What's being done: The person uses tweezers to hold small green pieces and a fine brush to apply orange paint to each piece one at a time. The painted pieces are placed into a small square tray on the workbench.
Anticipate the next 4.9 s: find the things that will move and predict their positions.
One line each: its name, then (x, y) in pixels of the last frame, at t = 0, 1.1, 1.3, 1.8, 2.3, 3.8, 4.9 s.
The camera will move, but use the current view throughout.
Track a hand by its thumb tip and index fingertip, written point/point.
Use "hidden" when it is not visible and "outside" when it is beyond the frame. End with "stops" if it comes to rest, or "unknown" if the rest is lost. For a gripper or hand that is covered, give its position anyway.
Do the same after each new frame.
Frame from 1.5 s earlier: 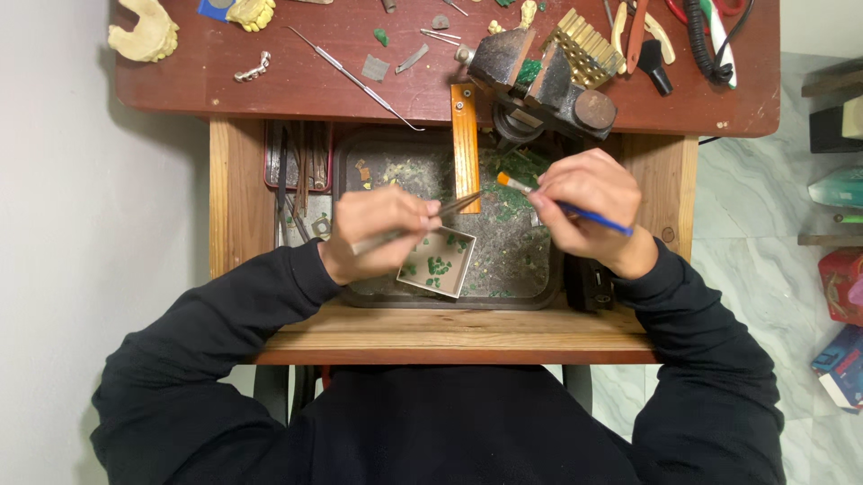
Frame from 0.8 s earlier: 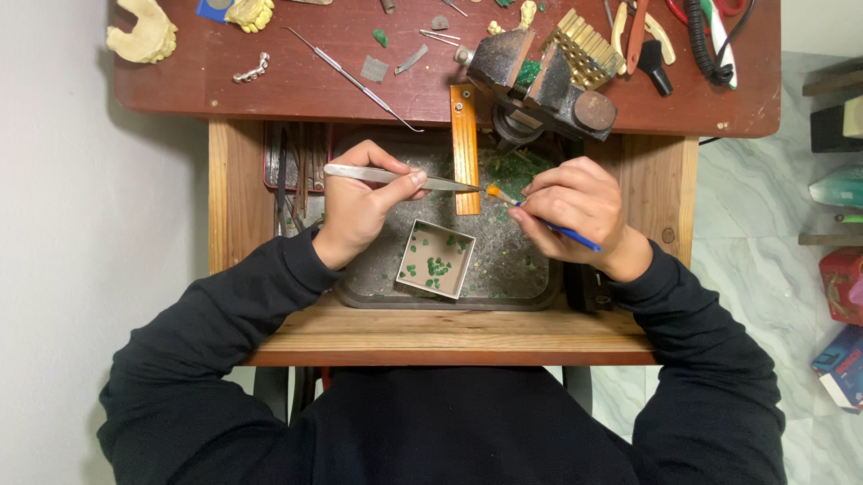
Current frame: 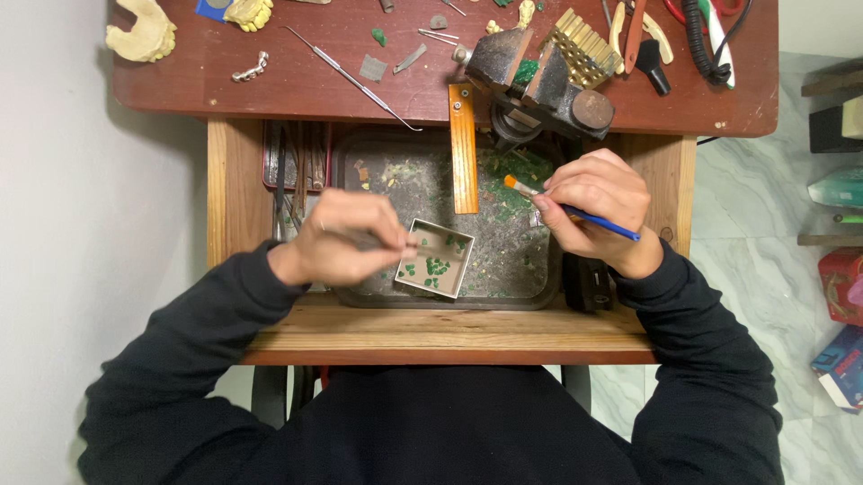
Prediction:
metal tweezers: (384, 244) (380, 168) (382, 170) (381, 169) (345, 160) (430, 250) (429, 251)
blue-handled brush: (570, 209) (543, 211) (541, 212) (543, 212) (549, 209) (557, 190) (556, 187)
small green piece: hidden hidden hidden hidden (433, 176) (478, 193) (479, 193)
left hand: (412, 249)/(403, 253) (398, 172)/(387, 164) (400, 172)/(389, 164) (399, 168)/(388, 160) (359, 150)/(343, 149) (431, 279)/(431, 270) (430, 277)/(430, 270)
right hand: (538, 194)/(544, 201) (511, 198)/(522, 208) (511, 199)/(519, 208) (510, 198)/(520, 208) (517, 195)/(525, 204) (528, 179)/(535, 187) (525, 175)/(530, 182)

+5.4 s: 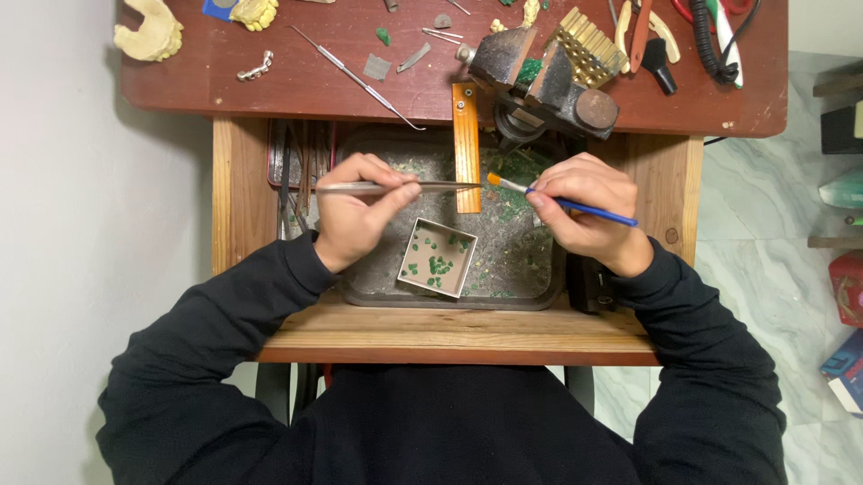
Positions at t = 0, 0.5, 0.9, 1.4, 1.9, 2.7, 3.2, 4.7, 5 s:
metal tweezers: (398, 187) (391, 168) (371, 181) (384, 199) (387, 203) (334, 155) (332, 158) (477, 192) (481, 191)
blue-handled brush: (561, 202) (549, 201) (567, 191) (539, 185) (525, 200) (526, 194) (524, 196) (563, 160) (563, 161)
small tan scrap: hidden hidden hidden hidden hidden (368, 174) (358, 160) (362, 150) (362, 150)
small green piece: (484, 186) (479, 177) (461, 202) hidden hidden hidden hidden hidden hidden
left hand: (421, 187)/(399, 186) (407, 161)/(388, 160) (400, 186)/(375, 176) (396, 212)/(396, 196) (403, 215)/(402, 202) (352, 163)/(348, 151) (351, 165)/(348, 159) (458, 204)/(446, 199) (466, 207)/(461, 200)
right hand: (527, 191)/(537, 199) (519, 191)/(525, 197) (534, 177)/(543, 185) (513, 182)/(517, 183) (505, 201)/(499, 199) (510, 196)/(505, 196) (510, 199)/(505, 199) (552, 165)/(549, 164) (551, 167)/(549, 164)

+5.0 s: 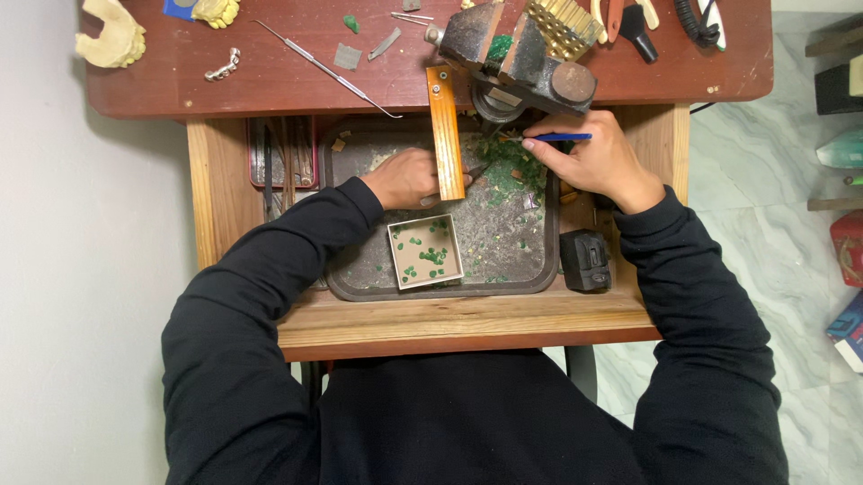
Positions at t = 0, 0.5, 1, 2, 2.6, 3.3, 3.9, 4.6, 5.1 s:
metal tweezers: (465, 175) (466, 173) (343, 182) (406, 218) (407, 218) (405, 220) (393, 219) (392, 218) (401, 225)
blue-handled brush: (545, 137) (543, 136) (537, 143) (530, 162) (528, 173) (544, 160) (526, 169) (530, 166) (523, 172)
small green piece: hidden hidden (427, 191) (455, 162) (457, 160) (457, 160) (448, 159) stops
left hand: (451, 192)/(445, 186) (454, 191)/(450, 185) (359, 184)/(357, 174) (409, 239)/(416, 222) (407, 245)/(416, 224) (404, 242)/(413, 223) (396, 234)/(400, 220) (399, 222)/(403, 216) (415, 227)/(414, 219)
right hand: (533, 145)/(530, 142) (532, 143)/(530, 141) (520, 147)/(517, 144) (497, 157)/(502, 163) (495, 169)/(496, 174) (509, 153)/(514, 161) (492, 164)/(499, 169) (498, 160)/(500, 163) (489, 165)/(493, 168)

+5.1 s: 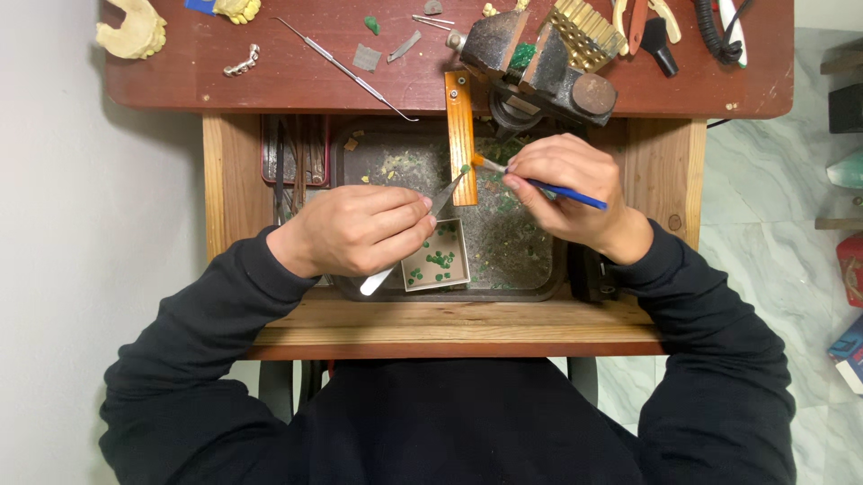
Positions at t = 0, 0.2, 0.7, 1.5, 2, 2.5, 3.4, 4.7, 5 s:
metal tweezers: (415, 230) (422, 229) (423, 231) (414, 225) (402, 222) (382, 202) (415, 222) (421, 217) (395, 184)
blue-handled brush: (539, 183) (530, 192) (528, 188) (546, 171) (540, 174) (530, 178) (560, 173) stops
left hand: (429, 233)/(428, 225) (431, 237)/(434, 228) (432, 238)/(435, 227) (430, 222)/(428, 217) (419, 225)/(419, 215) (398, 203)/(404, 202) (427, 219)/(424, 216) (430, 213)/(427, 213) (412, 189)/(416, 185)
right hand: (506, 175)/(510, 178) (501, 183)/(506, 187) (497, 181)/(500, 182) (511, 163)/(516, 170) (508, 167)/(511, 170) (500, 173)/(501, 178) (522, 160)/(529, 169) stops

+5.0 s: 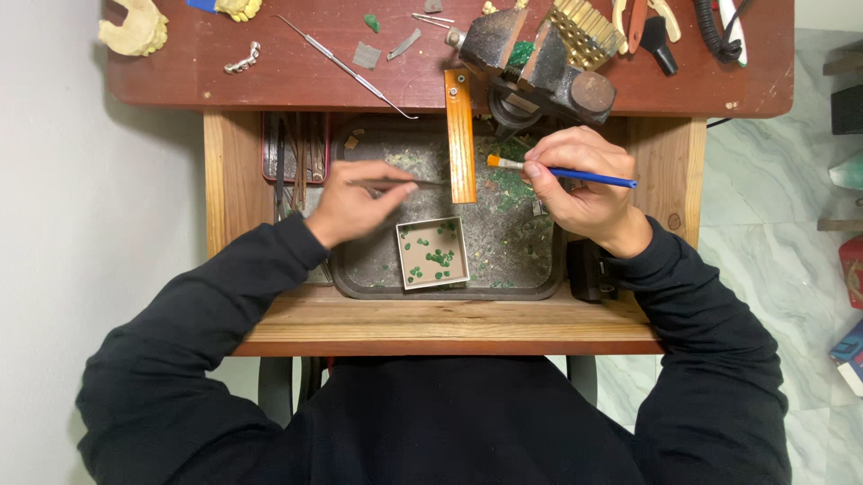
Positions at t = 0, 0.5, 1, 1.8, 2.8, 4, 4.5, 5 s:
metal tweezers: (395, 182) (347, 166) (387, 161) (378, 159) (426, 248) (417, 247) (417, 254) (453, 213)
blue-handled brush: (561, 172) (572, 176) (546, 184) (540, 182) (568, 165) (547, 181) (563, 171) (537, 179)
small green piece: hidden (449, 175) (474, 176) (467, 174) (472, 183) (471, 188) (459, 212) hidden
left hand: (412, 187)/(416, 183) (369, 167)/(365, 156) (411, 162)/(406, 151) (402, 158)/(400, 148) (419, 283)/(435, 251) (412, 269)/(419, 251) (425, 258)/(430, 250) (460, 225)/(447, 218)
right hand: (525, 158)/(531, 169) (538, 162)/(544, 170) (510, 175)/(516, 181) (503, 175)/(512, 183) (528, 153)/(535, 166) (508, 177)/(517, 185) (532, 166)/(536, 176) (514, 183)/(520, 186)

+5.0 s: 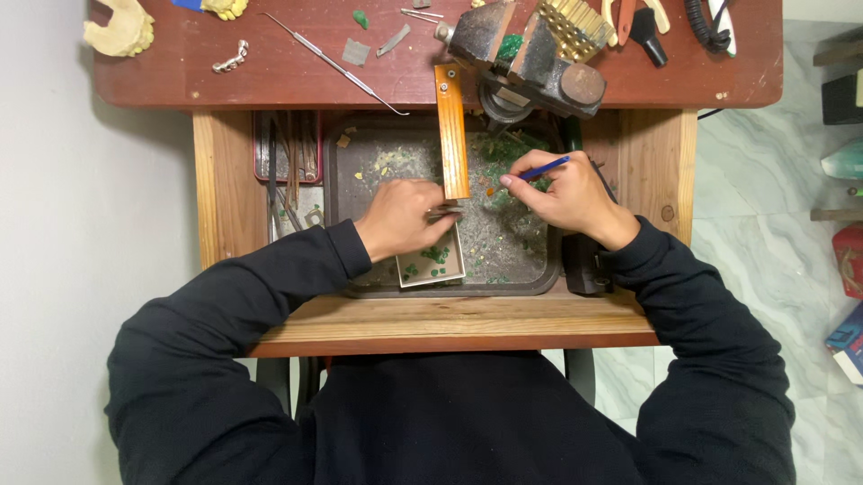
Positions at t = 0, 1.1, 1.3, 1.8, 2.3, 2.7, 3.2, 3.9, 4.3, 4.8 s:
metal tweezers: (446, 210) (448, 211) (443, 206) (451, 218) (445, 224) (441, 227) (442, 229) (423, 228) (361, 159) (369, 156)
blue-handled brush: (529, 174) (527, 175) (526, 175) (527, 176) (526, 177) (526, 176) (526, 176) (538, 172) (581, 169) (528, 158)
left hand: (453, 221)/(440, 215) (455, 227)/(436, 223) (451, 225)/(434, 219) (455, 232)/(439, 228) (449, 232)/(440, 230) (447, 234)/(441, 228) (446, 234)/(443, 231) (438, 234)/(443, 231) (363, 158)/(366, 149) (371, 150)/(373, 148)
right hand: (505, 178)/(512, 181) (505, 176)/(511, 181) (505, 175)/(511, 182) (505, 177)/(509, 181) (504, 178)/(509, 183) (504, 177)/(510, 182) (503, 177)/(508, 182) (514, 168)/(517, 175) (544, 166)/(548, 164) (496, 157)/(499, 155)

